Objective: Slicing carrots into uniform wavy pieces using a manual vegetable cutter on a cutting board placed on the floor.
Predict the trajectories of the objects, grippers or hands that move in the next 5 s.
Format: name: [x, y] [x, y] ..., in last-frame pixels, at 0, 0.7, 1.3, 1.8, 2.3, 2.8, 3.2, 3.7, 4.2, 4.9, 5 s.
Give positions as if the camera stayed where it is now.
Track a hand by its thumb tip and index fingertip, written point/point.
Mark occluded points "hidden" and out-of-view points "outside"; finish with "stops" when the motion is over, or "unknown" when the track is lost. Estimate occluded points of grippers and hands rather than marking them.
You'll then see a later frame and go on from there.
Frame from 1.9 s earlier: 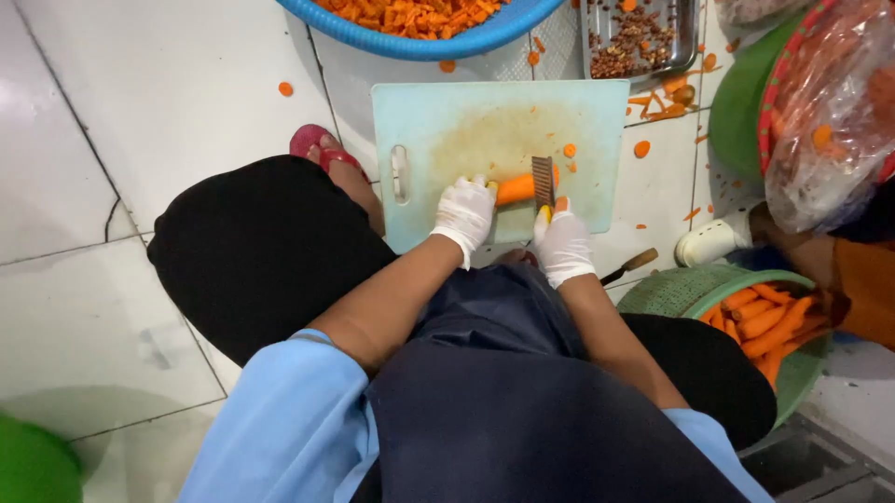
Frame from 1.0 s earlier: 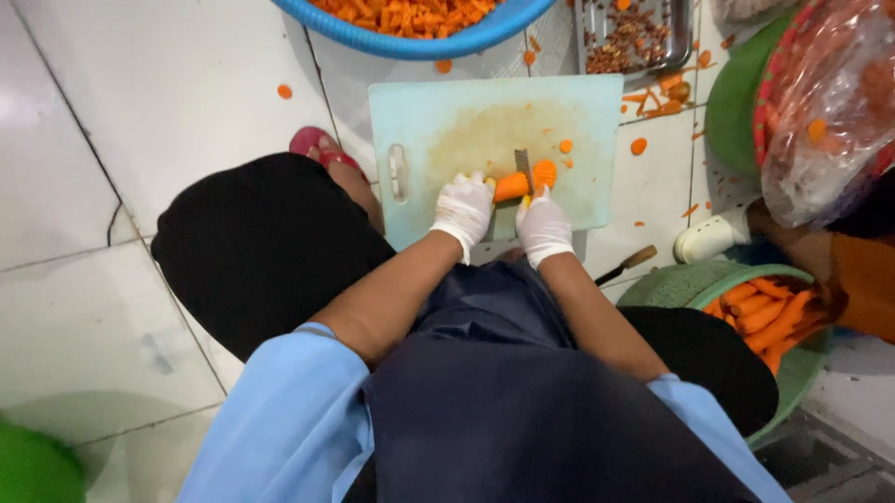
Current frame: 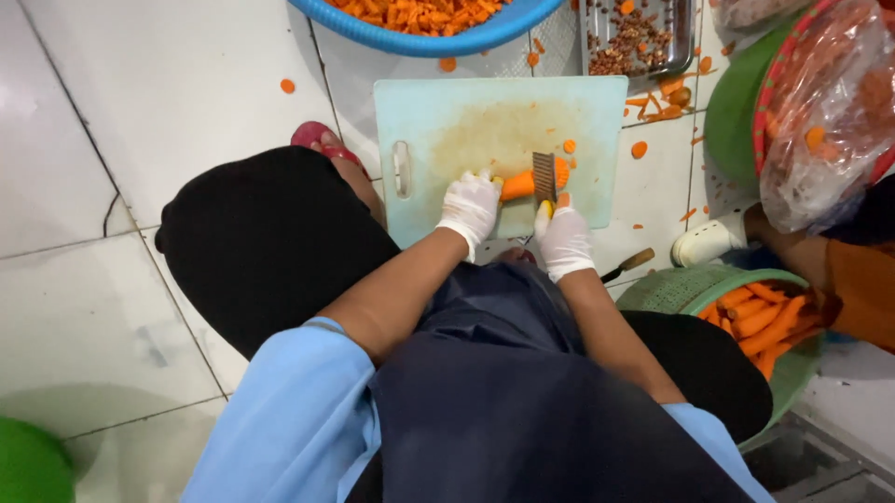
wavy-blade vegetable cutter: [544, 180] [544, 186] [533, 179] [530, 183] [536, 185] [536, 187] [523, 180] [529, 185] [523, 179] [529, 177] [530, 176]

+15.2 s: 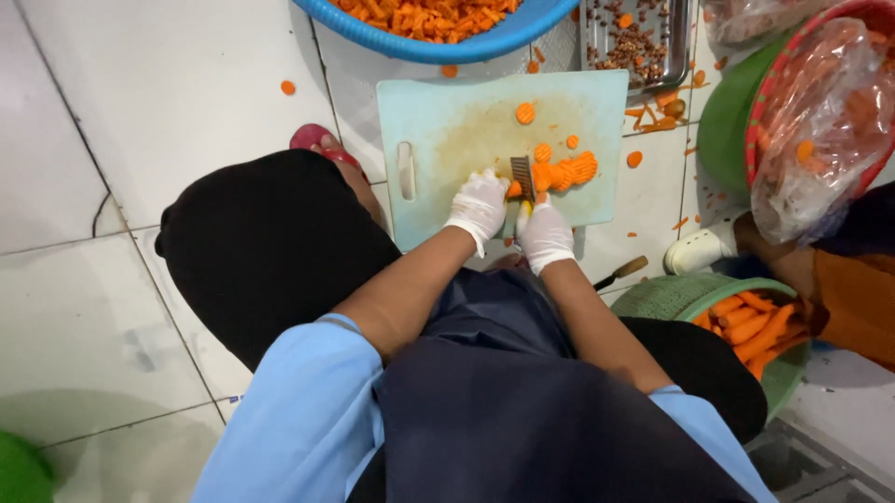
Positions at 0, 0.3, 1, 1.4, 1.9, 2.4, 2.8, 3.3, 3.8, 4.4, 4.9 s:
right hand: [524, 205]/[540, 205] [530, 213]/[549, 212] [529, 210]/[545, 209] [526, 202]/[540, 216] [521, 202]/[535, 214] [520, 203]/[533, 217] [522, 203]/[537, 213] [520, 198]/[533, 203] [505, 202]/[524, 198] [516, 203]/[533, 196] [514, 204]/[529, 204]

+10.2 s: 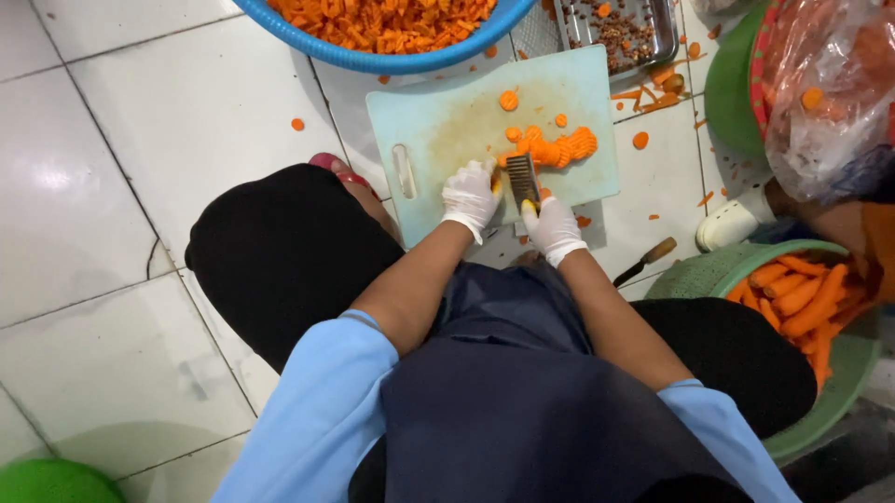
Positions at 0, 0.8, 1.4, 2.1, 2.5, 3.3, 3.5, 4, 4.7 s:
wavy-blade vegetable cutter: [522, 180] [776, 187] [767, 200] [758, 198] [758, 201] [742, 192] [738, 191] stops
peeled carrot: [498, 179] hidden hidden [472, 174] [471, 177] [469, 182] [466, 183] [467, 187] hidden
left hand: [497, 183]/[489, 170] [576, 161]/[571, 149] [499, 164]/[509, 145] [472, 183]/[461, 174] [464, 172]/[466, 170] [466, 186]/[468, 178] [460, 180]/[464, 181] [463, 182]/[471, 170] [470, 184]/[468, 182]
right hand: [517, 199]/[537, 200] [740, 224]/[765, 224] [741, 231]/[754, 222] [733, 230]/[748, 223] [732, 232]/[747, 225] [720, 224]/[735, 215] [717, 224]/[733, 219] stops

